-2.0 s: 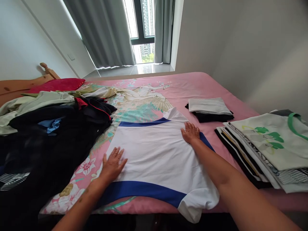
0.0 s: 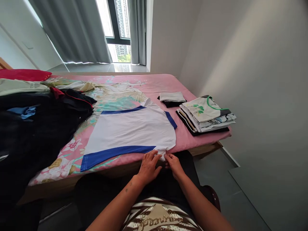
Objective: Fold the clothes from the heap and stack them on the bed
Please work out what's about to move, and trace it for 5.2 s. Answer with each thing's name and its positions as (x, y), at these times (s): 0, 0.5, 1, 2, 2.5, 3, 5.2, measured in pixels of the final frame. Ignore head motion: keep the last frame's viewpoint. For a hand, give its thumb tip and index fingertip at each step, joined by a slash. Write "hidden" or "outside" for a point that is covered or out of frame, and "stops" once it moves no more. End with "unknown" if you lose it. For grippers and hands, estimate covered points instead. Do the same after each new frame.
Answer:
left hand: (160, 167)/(161, 157) (155, 154)/(159, 152) (151, 170)/(157, 167) (84, 178)/(86, 169) (83, 175)/(87, 166) (83, 177)/(88, 169) (92, 141)/(87, 145)
right hand: (164, 154)/(164, 156) (170, 157)/(170, 155) (171, 161)/(169, 160) (165, 165)/(163, 164) (165, 163)/(163, 164) (164, 168)/(164, 166) (168, 130)/(170, 131)

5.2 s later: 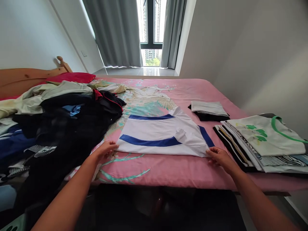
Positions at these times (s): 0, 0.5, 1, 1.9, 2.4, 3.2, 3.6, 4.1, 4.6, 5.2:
white T-shirt with blue side panels: (161, 135) (162, 135) (162, 144) (167, 145) (166, 145) (164, 145) (164, 144) (163, 143) (161, 144) (161, 143)
left hand: (121, 146)/(115, 148) (121, 149)/(115, 151) (117, 160)/(113, 157) (129, 165)/(128, 153) (123, 154)/(125, 147) (122, 150)/(123, 147) (131, 158)/(137, 153) (145, 156)/(144, 150) (187, 141)/(183, 143) (179, 144)/(177, 134)
right hand: (206, 151)/(209, 152) (209, 151)/(212, 155) (218, 161)/(219, 163) (202, 170)/(198, 159) (196, 170)/(193, 158) (195, 170)/(193, 158) (195, 168)/(193, 157) (195, 167)/(194, 155) (196, 166)/(194, 154) (198, 161)/(196, 153)

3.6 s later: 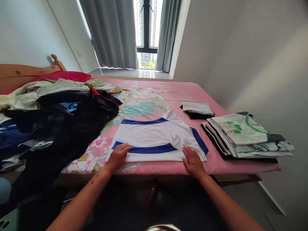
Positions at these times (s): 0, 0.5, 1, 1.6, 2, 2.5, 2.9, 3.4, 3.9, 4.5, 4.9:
left hand: (126, 150)/(132, 147) (140, 149)/(139, 144) (177, 135)/(174, 137) (170, 138)/(168, 130) (168, 139)/(169, 132) (166, 135)/(164, 133) (166, 136)/(164, 131) (166, 134)/(164, 132) (184, 146)/(190, 144) (184, 145)/(180, 134) (161, 158)/(171, 150)
right hand: (183, 159)/(182, 150) (184, 158)/(183, 148) (184, 156)/(183, 147) (186, 152)/(184, 145) (185, 136)/(187, 137) (187, 136)/(187, 138) (187, 136)/(187, 138) (185, 147)/(182, 146) (188, 148)/(188, 142) (185, 148)/(189, 141) (203, 165)/(196, 153)

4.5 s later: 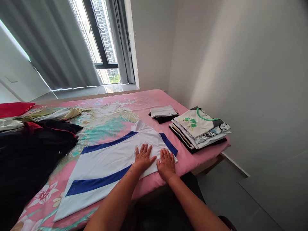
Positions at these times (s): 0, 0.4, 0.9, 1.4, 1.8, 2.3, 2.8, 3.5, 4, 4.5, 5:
white T-shirt with blue side panels: (123, 160) (124, 160) (128, 159) (127, 165) (122, 169) (126, 168) (125, 168) (128, 171) (125, 172) (124, 170) (126, 173)
left hand: (156, 156)/(151, 146) (133, 182)/(143, 168) (68, 215)/(85, 191) outside/(73, 207) (85, 215)/(102, 199) (146, 166)/(143, 156) (146, 168)/(142, 157) (103, 167)/(102, 159) (83, 162)/(85, 154) stops
right hand: (158, 159)/(161, 150) (177, 171)/(168, 161) (175, 166)/(168, 161) (180, 167)/(170, 164) (167, 166)/(158, 164) (149, 157)/(147, 149) (149, 157)/(147, 149) (142, 160)/(143, 152) (141, 160)/(142, 151) (134, 142)/(131, 141) (134, 131)/(134, 130)

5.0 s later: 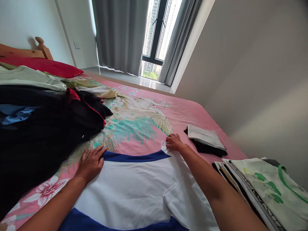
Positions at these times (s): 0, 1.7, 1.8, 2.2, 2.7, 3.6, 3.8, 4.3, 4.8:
white T-shirt with blue side panels: (144, 202) (146, 207) (146, 207) outside outside outside outside outside outside
left hand: (102, 157)/(108, 148) (103, 156)/(105, 155) unknown
right hand: (167, 143)/(167, 142) (177, 150)/(176, 149) (182, 156)/(181, 154) (204, 227)/(199, 219) outside outside outside outside outside

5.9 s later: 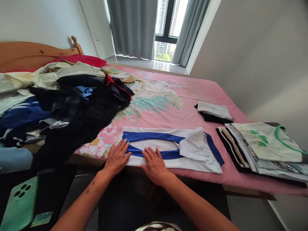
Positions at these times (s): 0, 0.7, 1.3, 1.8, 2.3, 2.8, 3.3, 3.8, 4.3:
white T-shirt with blue side panels: (168, 149) (167, 146) (174, 148) (173, 144) (167, 144) (168, 142) (163, 142) (167, 141) (167, 140)
left hand: (129, 152)/(129, 143) (169, 156)/(171, 153) (198, 141)/(198, 139) (208, 132)/(203, 135) (194, 145)/(195, 143) (196, 147)/(196, 147) (186, 137)/(185, 132) (183, 127)/(181, 128) (183, 125)/(181, 127)
right hand: (143, 164)/(143, 152) (211, 165)/(206, 157) (213, 151)/(211, 149) (189, 139)/(188, 132) (204, 134)/(201, 131) (207, 128)/(205, 127) (207, 128)/(206, 128) stops

